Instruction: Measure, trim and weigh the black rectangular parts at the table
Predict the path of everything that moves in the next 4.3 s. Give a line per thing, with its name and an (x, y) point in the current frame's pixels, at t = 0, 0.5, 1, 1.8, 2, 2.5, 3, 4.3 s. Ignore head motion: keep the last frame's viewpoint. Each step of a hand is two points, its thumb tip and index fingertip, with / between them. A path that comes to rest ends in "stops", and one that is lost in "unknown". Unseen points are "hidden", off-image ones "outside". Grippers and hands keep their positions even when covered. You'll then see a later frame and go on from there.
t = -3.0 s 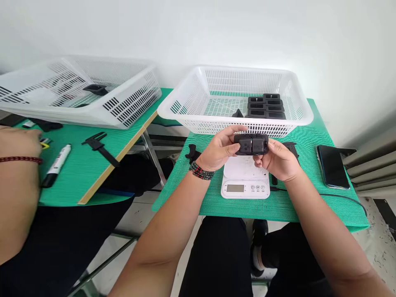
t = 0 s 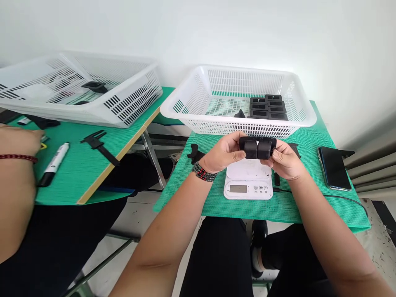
black rectangular two-slot plastic part: (257, 148) (257, 147) (258, 148) (256, 150) (257, 146) (259, 142) (259, 143) (258, 161)
left hand: (248, 153)/(246, 145) (248, 155)/(247, 146) (248, 153)/(251, 137) (250, 165)/(251, 155) (251, 160)/(252, 152) (254, 156)/(252, 145) (253, 155)/(249, 149) (257, 150)/(248, 160)
right hand: (272, 150)/(266, 153) (271, 151)/(265, 150) (267, 158)/(264, 155) (271, 149)/(261, 152) (271, 145)/(263, 148) (272, 143)/(266, 147) (272, 141)/(267, 149) (264, 149)/(258, 159)

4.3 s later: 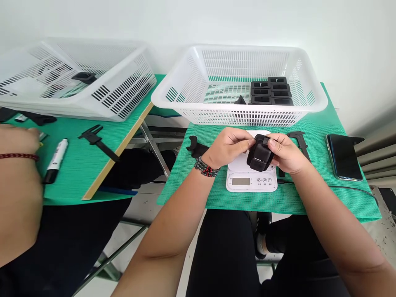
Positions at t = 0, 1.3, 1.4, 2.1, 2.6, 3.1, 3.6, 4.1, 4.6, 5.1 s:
black rectangular two-slot plastic part: (260, 153) (270, 156) (270, 157) (263, 152) (263, 148) (262, 147) (264, 147) (263, 146) (261, 147) (253, 142)
left hand: (260, 142)/(250, 152) (264, 148)/(254, 160) (264, 149)/(253, 157) (258, 132)/(250, 146) (258, 133)/(250, 143) (255, 130)/(252, 141) (259, 135)/(253, 141) (254, 135)/(253, 140) (254, 138)/(251, 139) (253, 129)/(255, 133)
right hand: (267, 140)/(261, 151) (273, 134)/(271, 151) (271, 135)/(271, 152) (270, 132)/(260, 145) (270, 132)/(272, 145) (271, 132)/(269, 142) (272, 132)/(269, 142) (272, 130)/(273, 142) (270, 131)/(268, 140) (265, 137)/(263, 139)

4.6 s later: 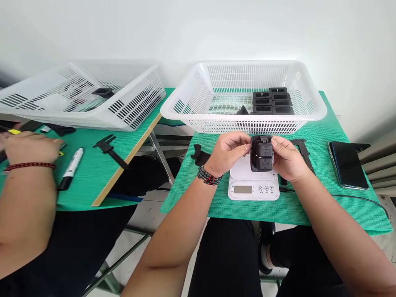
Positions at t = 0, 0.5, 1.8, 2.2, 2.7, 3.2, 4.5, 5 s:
black rectangular two-slot plastic part: (262, 154) (254, 149) (254, 160) (255, 159) (253, 162) (258, 161) (265, 162) (267, 162)
left hand: (255, 145)/(253, 147) (254, 137)/(257, 141) (258, 149)/(255, 152) (257, 147)/(258, 148) (259, 150)/(250, 154) (260, 152)/(259, 148) (254, 150)/(252, 159) (257, 150)/(255, 160)
right hand: (270, 138)/(269, 147) (266, 144)/(264, 147) (263, 145)/(267, 155) (263, 143)/(266, 152) (261, 147)/(264, 158) (263, 141)/(269, 154) (265, 140)/(267, 150) (266, 139)/(269, 147)

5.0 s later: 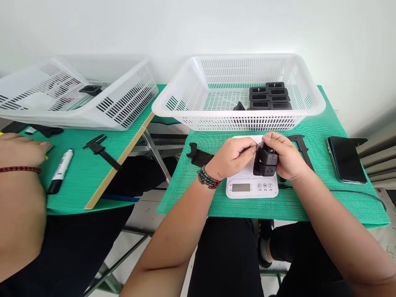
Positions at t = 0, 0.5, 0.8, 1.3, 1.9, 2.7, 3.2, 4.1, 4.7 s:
black rectangular two-slot plastic part: (265, 160) (263, 158) (263, 162) (266, 159) (263, 166) (275, 151) (267, 158) (276, 149) (259, 149)
left hand: (255, 148)/(253, 158) (255, 149)/(253, 158) (255, 149)/(249, 160) (256, 150)/(247, 161) (255, 150)/(244, 160) (258, 157)/(250, 166) (258, 152)/(246, 162) (265, 155)/(261, 159) (245, 148)/(251, 148)
right hand: (263, 136)/(267, 144) (264, 136)/(268, 144) (263, 138)/(269, 147) (264, 136)/(271, 144) (260, 140)/(267, 148) (277, 125)/(282, 133) (266, 135)/(272, 142) (281, 126)/(275, 130) (266, 135)/(265, 136)

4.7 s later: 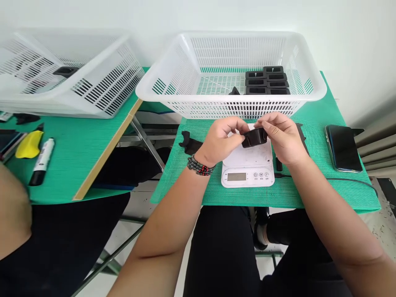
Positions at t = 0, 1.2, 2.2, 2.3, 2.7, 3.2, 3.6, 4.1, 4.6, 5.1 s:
black rectangular two-slot plastic part: (254, 137) (240, 128) (251, 139) (250, 139) (251, 140) (256, 144) stops
left hand: (240, 137)/(247, 136) (229, 119)/(235, 120) (245, 138)/(251, 138) (246, 139)/(251, 141) (251, 138)/(249, 142) (233, 113)/(236, 122) (209, 141)/(219, 134) (227, 154)/(221, 133) (234, 154)/(223, 132) (234, 152)/(221, 131)
right hand: (262, 122)/(261, 123) (250, 171)/(248, 128) (243, 145)/(249, 139) (243, 145)/(249, 141) (242, 144)/(248, 139) (271, 121)/(271, 122) (285, 179)/(282, 177) (276, 174)/(277, 179) (278, 174)/(274, 179) (277, 175)/(274, 173)

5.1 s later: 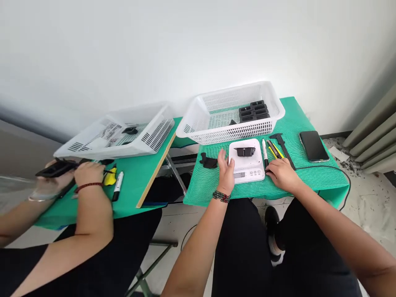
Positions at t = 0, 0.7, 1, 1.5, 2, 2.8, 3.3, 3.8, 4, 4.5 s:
black rectangular two-slot plastic part: (245, 151) (245, 151) (245, 151) (240, 138) (241, 242) (245, 262) (217, 204) (230, 151) (246, 148) (236, 150)
left hand: (230, 158)/(223, 148) (221, 153)/(225, 153) (225, 149)/(228, 150) (241, 140)/(243, 141) (233, 247)/(242, 254) (231, 267)/(243, 266) (206, 201)/(215, 206) (235, 154)/(235, 157) (249, 154)/(246, 154) (227, 139)/(230, 142)
right hand: (266, 172)/(265, 172) (326, 244)/(324, 240) (340, 265)/(338, 255) (286, 218)/(281, 206) (263, 178)/(262, 165) (262, 179)/(262, 164) (261, 180)/(259, 168) (262, 181)/(262, 167) stops

